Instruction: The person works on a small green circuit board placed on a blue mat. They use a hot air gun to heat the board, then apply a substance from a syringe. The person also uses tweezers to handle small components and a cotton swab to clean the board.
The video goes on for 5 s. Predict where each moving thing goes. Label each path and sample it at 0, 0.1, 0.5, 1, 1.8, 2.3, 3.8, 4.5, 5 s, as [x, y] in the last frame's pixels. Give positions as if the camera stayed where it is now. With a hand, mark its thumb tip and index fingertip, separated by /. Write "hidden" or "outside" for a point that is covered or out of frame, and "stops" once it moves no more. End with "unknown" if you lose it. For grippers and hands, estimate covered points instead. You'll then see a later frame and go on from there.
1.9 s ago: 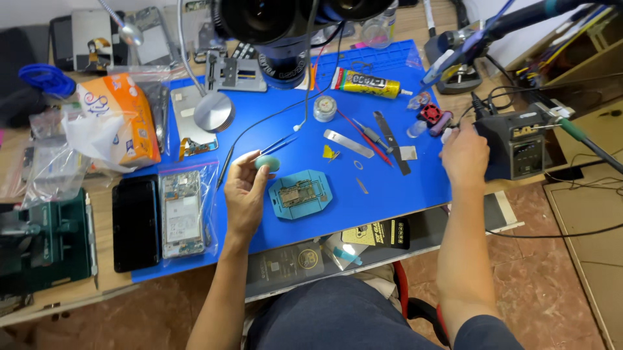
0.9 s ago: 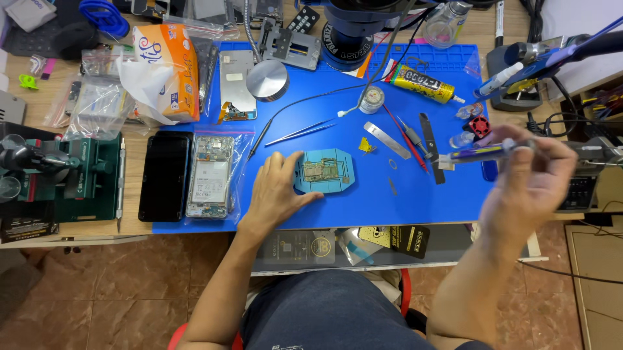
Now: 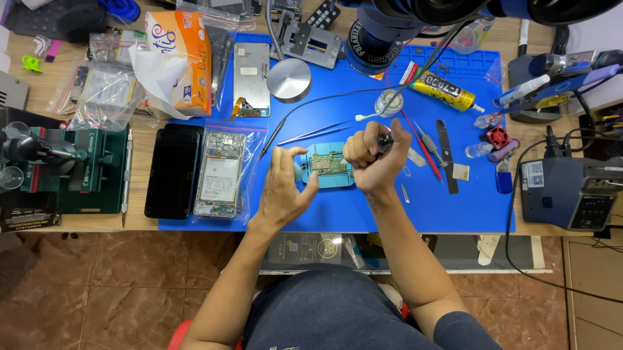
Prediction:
left hand: [314, 175]/[305, 154] [333, 183]/[306, 144] [336, 188]/[308, 144] stops
right hand: [397, 119]/[377, 153] [389, 123]/[376, 155] [385, 132]/[376, 161] [381, 133]/[375, 159] [404, 124]/[379, 148] [408, 122]/[380, 149] [389, 121]/[376, 150] [395, 121]/[381, 151] [394, 123]/[382, 152]

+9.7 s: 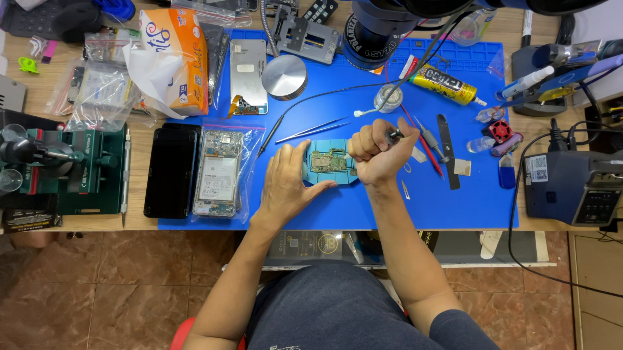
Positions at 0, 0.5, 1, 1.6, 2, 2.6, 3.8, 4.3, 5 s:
small round green paste tub: hidden [283, 160] [323, 166] [343, 185] [311, 165] [313, 180] [316, 183] [298, 175] [310, 223]
flux syringe with purple label: [392, 137] [391, 173] [370, 202] [369, 213] [370, 206] [405, 141] stops
left hand: [335, 186]/[308, 142] [289, 161]/[286, 147] [331, 170]/[330, 158] [353, 193]/[354, 184] [320, 165]/[321, 159] [327, 177]/[328, 175] [336, 181]/[337, 176] [316, 167]/[315, 168] [328, 214]/[329, 215]
right hand: [401, 118]/[386, 148] [378, 169]/[376, 169] [351, 202]/[359, 186] [365, 168]/[362, 169] [374, 212]/[378, 197] [398, 150]/[407, 145] [343, 174]/[342, 175] [352, 250]/[351, 250] [351, 267]/[351, 261]

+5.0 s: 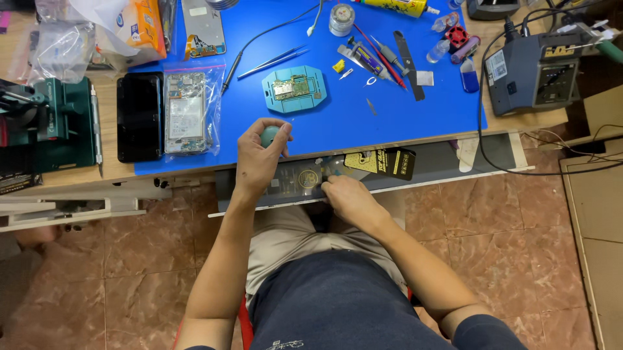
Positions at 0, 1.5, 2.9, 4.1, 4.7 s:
small round green paste tub: [272, 136] [298, 176] [291, 114] [299, 87] [295, 83]
left hand: [287, 123]/[290, 127] [313, 170]/[316, 169] [301, 105]/[304, 103] [308, 80]/[311, 81] [310, 78]/[311, 76]
right hand: [332, 197]/[331, 193] [353, 221]/[356, 217] [371, 109]/[376, 111] [330, 78]/[330, 72] [318, 87]/[322, 84]

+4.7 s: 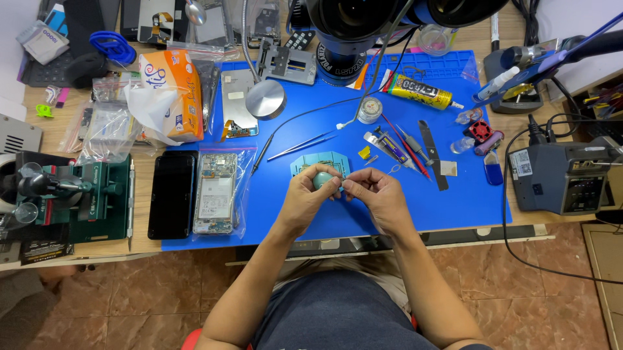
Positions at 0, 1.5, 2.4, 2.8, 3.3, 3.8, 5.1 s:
small round green paste tub: [324, 181] [317, 180] [314, 180] [316, 180] [318, 184] [304, 189] [336, 185]
left hand: [339, 178]/[339, 174] [333, 176]/[333, 174] [331, 177]/[331, 175] [334, 174]/[333, 175] [340, 183]/[338, 182] [324, 189]/[322, 187] [347, 190]/[349, 177]
right hand: [345, 182]/[348, 177] [335, 176]/[336, 176] [342, 182]/[337, 170] [337, 177]/[336, 170] [343, 184]/[344, 183] [390, 158]/[389, 158] [395, 162]/[395, 164]

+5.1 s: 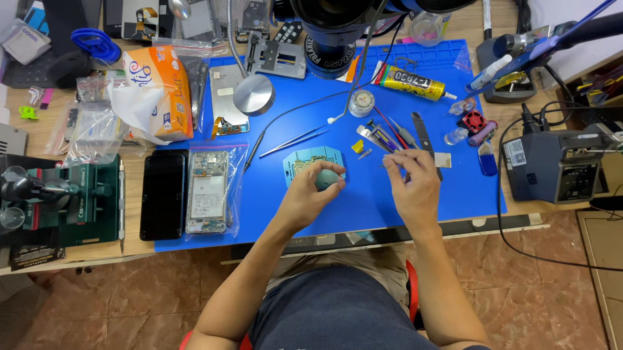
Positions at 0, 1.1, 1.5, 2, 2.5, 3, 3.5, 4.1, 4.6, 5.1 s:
small round green paste tub: [328, 180] [312, 162] [301, 168] [301, 164] [298, 165] [300, 160] [328, 159] [340, 160] stops
soldering iron with green grip: hidden outside outside outside [615, 204] outside outside outside outside outside
left hand: [340, 185]/[342, 171] [306, 167]/[308, 157] [305, 182]/[296, 153] [308, 180]/[292, 148] [303, 181]/[293, 147] [302, 168]/[298, 142] [330, 169]/[328, 142] [344, 168]/[340, 141] [341, 165]/[338, 140] [345, 169]/[341, 142]
right hand: [387, 155]/[388, 157] outside outside outside [617, 201]/[601, 191] outside outside outside outside outside

